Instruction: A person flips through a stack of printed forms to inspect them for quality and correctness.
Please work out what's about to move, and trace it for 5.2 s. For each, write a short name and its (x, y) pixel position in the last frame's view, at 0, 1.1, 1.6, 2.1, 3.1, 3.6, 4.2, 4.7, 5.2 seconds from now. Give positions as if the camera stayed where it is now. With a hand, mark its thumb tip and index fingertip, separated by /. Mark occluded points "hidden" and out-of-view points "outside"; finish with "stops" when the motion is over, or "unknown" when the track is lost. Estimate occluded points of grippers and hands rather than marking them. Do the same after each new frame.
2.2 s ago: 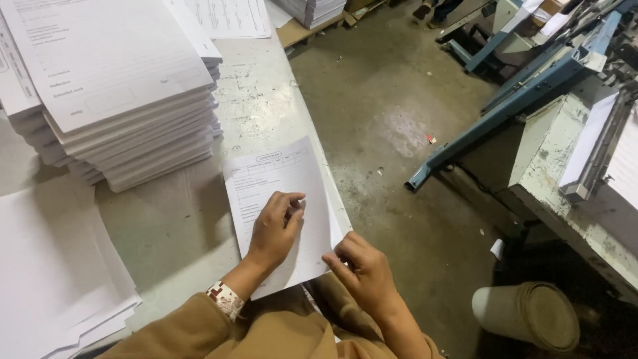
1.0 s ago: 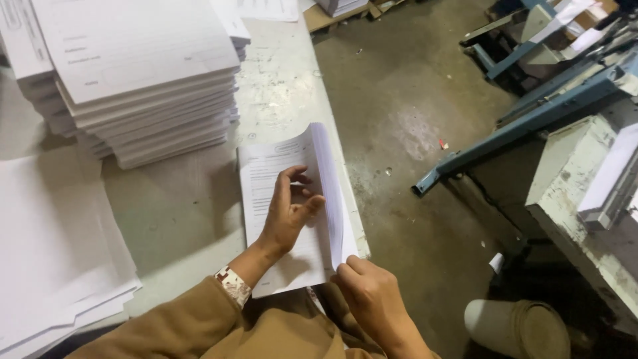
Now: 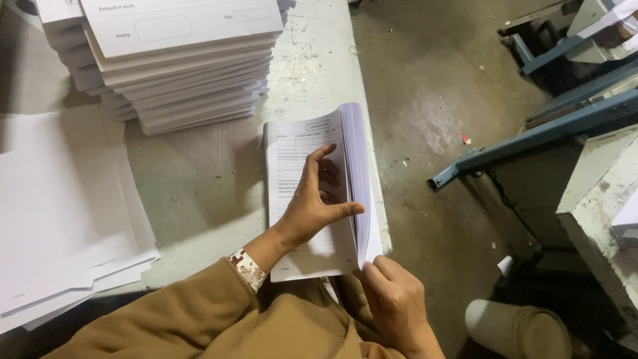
left hand: (361, 210)/(333, 147) (358, 199)/(340, 158) (354, 194)/(339, 158) (364, 216)/(324, 140) (360, 211)/(324, 141) (358, 207)/(314, 136) (360, 216)/(333, 188) (356, 207)/(332, 190) (354, 205)/(331, 189)
right hand: (363, 267)/(376, 290) (367, 259)/(384, 269) (356, 258)/(368, 272) (356, 269)/(361, 279) stops

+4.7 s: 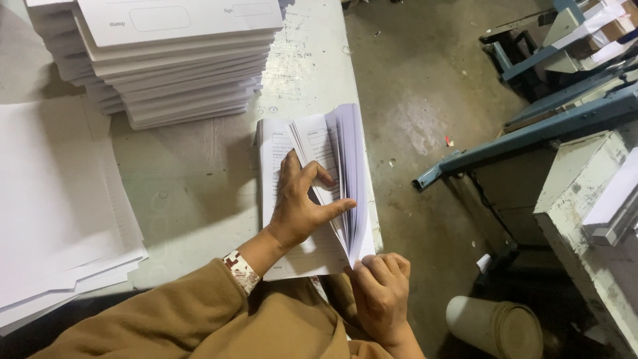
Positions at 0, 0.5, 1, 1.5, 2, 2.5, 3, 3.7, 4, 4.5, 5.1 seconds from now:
left hand: (352, 204)/(328, 187) (350, 203)/(327, 187) (330, 200)/(337, 198) (357, 209)/(327, 202) (355, 208)/(326, 201) (351, 203)/(324, 200) (351, 204)/(325, 200) (349, 201)/(328, 192) (355, 211)/(325, 193) (353, 207)/(326, 193) (350, 205)/(327, 191)

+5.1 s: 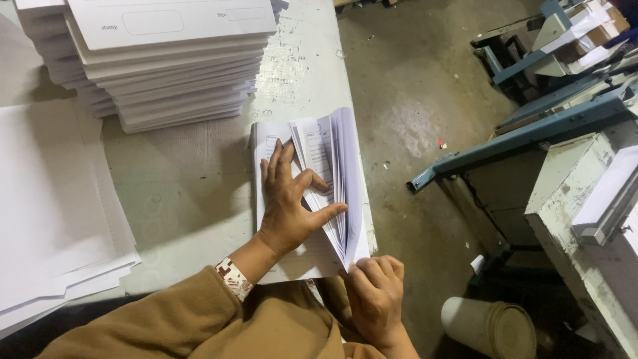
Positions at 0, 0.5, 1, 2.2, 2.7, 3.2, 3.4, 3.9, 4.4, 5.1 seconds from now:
left hand: (344, 207)/(321, 193) (342, 205)/(320, 193) (335, 200)/(317, 193) (319, 194)/(313, 150) (346, 206)/(322, 192) stops
right hand: (346, 267)/(349, 275) (347, 270)/(351, 275) (346, 268)/(351, 278) (356, 259)/(365, 277) (344, 271)/(353, 281) stops

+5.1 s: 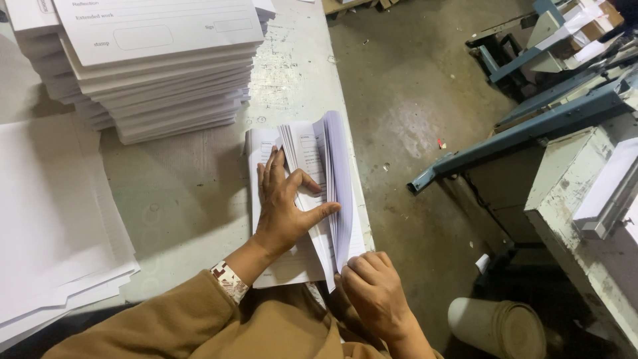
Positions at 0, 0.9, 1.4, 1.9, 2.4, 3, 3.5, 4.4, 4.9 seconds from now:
left hand: (337, 207)/(315, 194) (325, 203)/(312, 196) (320, 197)/(326, 181) (339, 216)/(314, 191) (339, 212)/(314, 193) (337, 210)/(314, 191) (323, 205)/(323, 163) (337, 214)/(313, 190) (334, 211)/(313, 190)
right hand: (338, 269)/(347, 283) (348, 267)/(362, 269) (344, 266)/(352, 275) (339, 274)/(349, 293) (344, 273)/(351, 292) (344, 273)/(349, 282) (356, 267)/(367, 270) (339, 280)/(350, 294) (339, 273)/(348, 288)

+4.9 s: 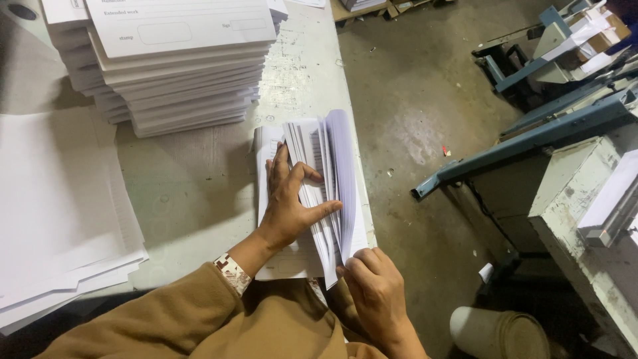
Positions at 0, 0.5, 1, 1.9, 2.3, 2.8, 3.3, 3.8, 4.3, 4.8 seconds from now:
left hand: (339, 205)/(319, 185) (337, 204)/(317, 185) (331, 201)/(316, 161) (323, 194)/(335, 175) (356, 201)/(327, 180) (347, 198)/(326, 184) (331, 195)/(319, 187) (346, 196)/(329, 182) (347, 197)/(328, 185) (327, 194)/(319, 186)
right hand: (343, 264)/(351, 280) (342, 265)/(350, 281) (345, 262)/(352, 273) (352, 258)/(363, 268) (351, 263)/(364, 284) (349, 264)/(354, 274) (360, 258)/(367, 266) (348, 262)/(354, 272) (347, 264)/(352, 272) (365, 256)/(368, 264)

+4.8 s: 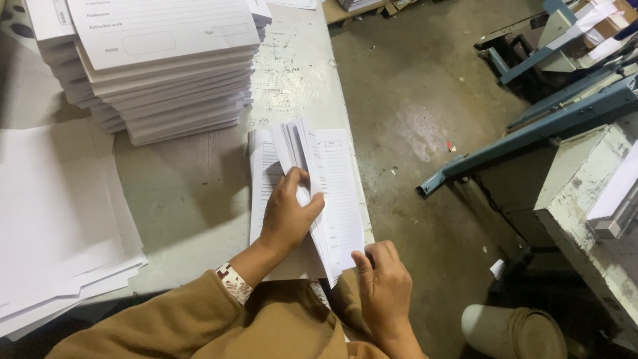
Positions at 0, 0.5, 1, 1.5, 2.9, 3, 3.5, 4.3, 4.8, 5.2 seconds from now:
left hand: (319, 195)/(311, 187) (337, 198)/(322, 185) (337, 198)/(319, 185) (336, 198)/(320, 186) (336, 197)/(313, 155) (336, 197)/(313, 155) (335, 197)/(314, 157) (316, 193)/(323, 168) (337, 200)/(314, 160) (334, 200)/(313, 159)
right hand: (358, 255)/(363, 263) (337, 263)/(342, 272) (336, 263)/(341, 270) (338, 262)/(342, 270) (333, 264)/(343, 277) (333, 263)/(342, 276) (335, 263)/(343, 274) (342, 259)/(353, 270) (335, 262)/(342, 272) (336, 262)/(341, 271)

